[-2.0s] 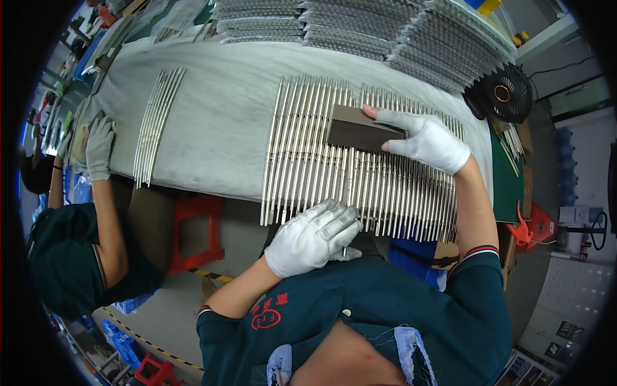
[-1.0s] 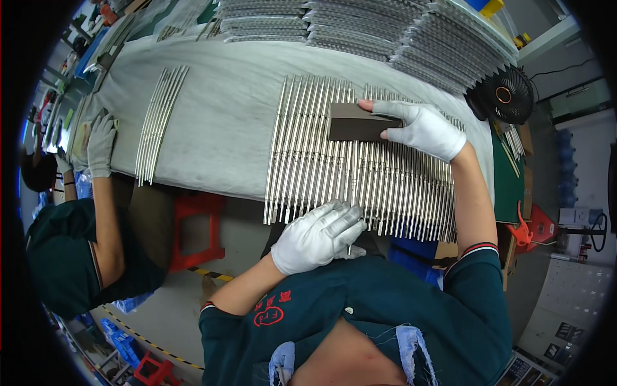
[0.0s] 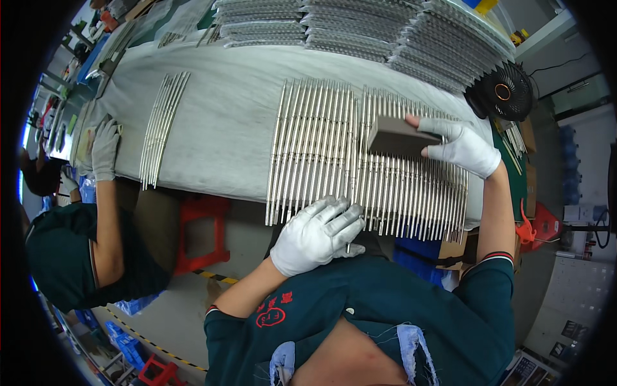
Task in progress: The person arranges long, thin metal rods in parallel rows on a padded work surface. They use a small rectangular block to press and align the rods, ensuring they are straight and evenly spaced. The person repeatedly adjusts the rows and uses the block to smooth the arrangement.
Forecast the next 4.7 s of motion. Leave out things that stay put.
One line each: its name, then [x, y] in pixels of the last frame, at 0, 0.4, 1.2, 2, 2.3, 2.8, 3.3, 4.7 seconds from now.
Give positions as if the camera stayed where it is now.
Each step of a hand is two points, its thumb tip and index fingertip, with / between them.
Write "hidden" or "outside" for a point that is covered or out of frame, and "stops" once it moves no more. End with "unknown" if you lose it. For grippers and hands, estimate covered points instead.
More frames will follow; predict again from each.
dark brown rectangular block: [401, 139] [414, 78] [416, 76] [416, 76] [416, 76] [416, 76] [408, 75] [410, 75]
large row of thin metal rods: [364, 159] [369, 158] [376, 160] [378, 160] [376, 158] [374, 155] [371, 153] [373, 150]
left hand: [359, 253]/[361, 222] [353, 245]/[359, 199] [293, 157]/[277, 130] [369, 235]/[374, 179] [352, 242]/[352, 181] [312, 230]/[308, 166] [335, 237]/[332, 172] [317, 229]/[307, 162]
right hand: [422, 149]/[407, 110] [430, 90]/[416, 61] [437, 177]/[447, 132] [370, 241]/[381, 189] [379, 245]/[386, 190] [430, 106]/[437, 68] [424, 86]/[423, 66] [377, 223]/[367, 180]

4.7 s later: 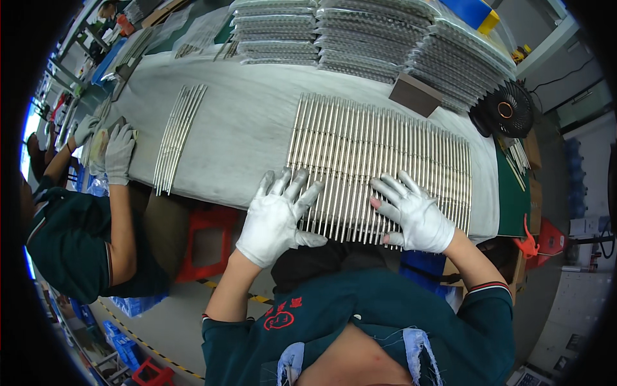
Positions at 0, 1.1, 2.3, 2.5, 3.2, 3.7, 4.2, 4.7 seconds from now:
large row of thin metal rods: [380, 169] [372, 167] [364, 173] [358, 171] [364, 173] [359, 173] [368, 175] [370, 176]
left hand: [324, 243]/[317, 179] [346, 245]/[352, 183] [369, 260]/[377, 204] [354, 257]/[361, 199] [374, 261]/[384, 204] [400, 266]/[406, 205] [385, 264]/[393, 203] [393, 264]/[401, 203]
right hand: [383, 239]/[373, 197] [384, 227]/[376, 192] [403, 224]/[405, 188] [403, 224]/[405, 188] [403, 224]/[405, 187] [409, 243]/[413, 201] [395, 246]/[401, 203] [402, 248]/[410, 202]

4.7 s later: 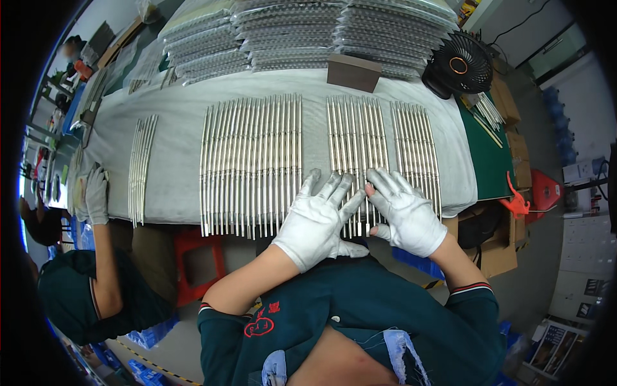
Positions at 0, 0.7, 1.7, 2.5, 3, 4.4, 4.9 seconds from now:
large row of thin metal rods: [320, 166] [312, 166] [307, 164] [311, 165] [313, 164] [332, 164] [332, 162]
left hand: [363, 251]/[359, 187] [286, 209]/[261, 153] [248, 181]/[225, 144] [250, 181]/[226, 144] [253, 180]/[226, 144] [262, 157]/[230, 140] [262, 165]/[234, 148]
right hand: [370, 233]/[369, 185] [367, 231]/[365, 182] [369, 247]/[351, 208] [396, 214]/[382, 184] [299, 215]/[275, 182] [404, 173]/[396, 134] [385, 205]/[379, 161]

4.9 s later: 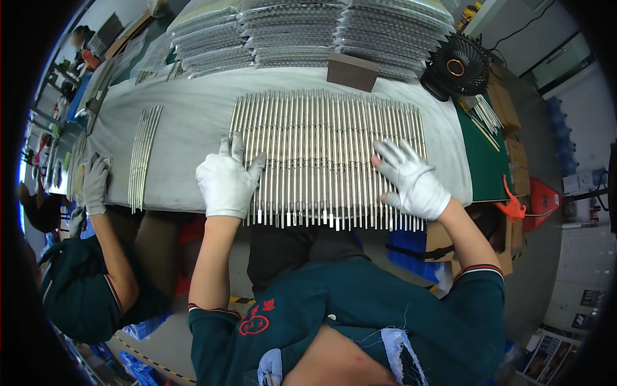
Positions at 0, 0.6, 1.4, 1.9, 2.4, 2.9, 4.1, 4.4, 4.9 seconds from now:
dark brown rectangular block: [353, 72] [353, 72] [353, 72] [353, 72] [353, 72] [356, 71] [296, 127] [300, 121] [349, 71]
large row of thin metal rods: [329, 157] [324, 157] [321, 156] [322, 156] [322, 155] [315, 154] [303, 154] stops
left hand: [261, 158]/[234, 140] [321, 233]/[311, 171] [335, 233]/[324, 179] [279, 228]/[261, 172] [290, 225]/[278, 173] [279, 214]/[283, 183] [297, 235]/[285, 205] stops
right hand: [379, 202]/[375, 159] [367, 238]/[362, 190] [350, 230]/[344, 186] [344, 229]/[337, 186] [330, 228]/[325, 181] [375, 95]/[380, 59] [309, 133]/[285, 111] [317, 128]/[292, 104] [365, 87]/[358, 54]

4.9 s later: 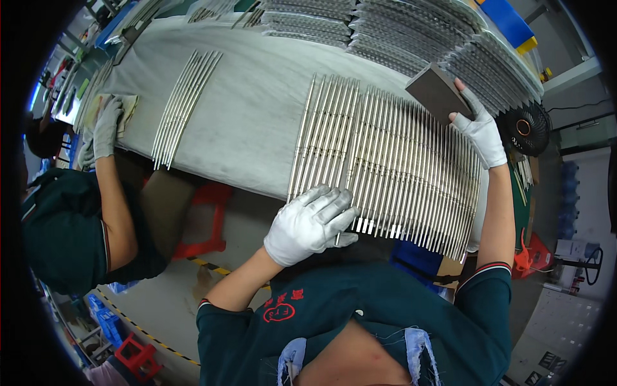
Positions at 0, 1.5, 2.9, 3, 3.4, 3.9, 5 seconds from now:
dark brown rectangular block: [439, 95] [458, 105] stops
large row of thin metal rods: [386, 160] [395, 168] [399, 169] [399, 170] [398, 171] [398, 169] [396, 165]
left hand: [351, 239]/[355, 208] [325, 150]/[304, 123] [319, 142]/[299, 118] [319, 142]/[299, 119] [319, 144]/[300, 119] [323, 144]/[302, 118] [345, 240]/[356, 176]
right hand: [451, 116]/[452, 83] [444, 199]/[447, 162] [426, 268]/[437, 222] [426, 267]/[435, 222] [418, 264]/[433, 216] [413, 254]/[426, 210] [386, 254]/[394, 207]

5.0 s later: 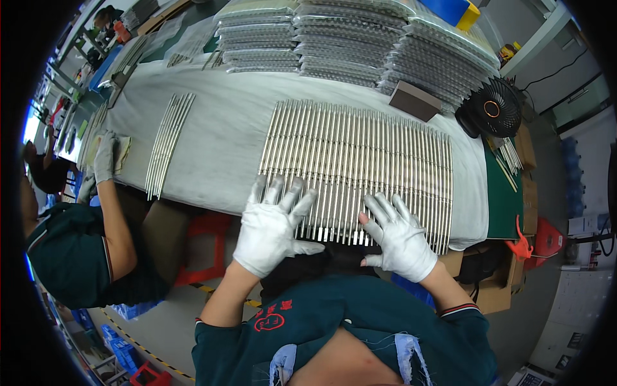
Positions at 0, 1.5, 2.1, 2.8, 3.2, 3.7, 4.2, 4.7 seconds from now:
large row of thin metal rods: [356, 174] [346, 172] [342, 173] [339, 173] [339, 174] [338, 174] [338, 174] [348, 176]
left hand: [316, 252]/[314, 191] [344, 217]/[336, 161] [322, 211]/[306, 162] [285, 183]/[267, 144] [287, 181]/[267, 144] [286, 179]/[268, 142] [282, 180]/[267, 144] [279, 181]/[264, 145]
right hand: [362, 263]/[361, 215] [378, 228]/[381, 187] [394, 218]/[396, 178] [372, 216]/[365, 176] [423, 203]/[423, 169] [395, 185]/[396, 148] [374, 244]/[363, 200] [412, 239]/[407, 203]

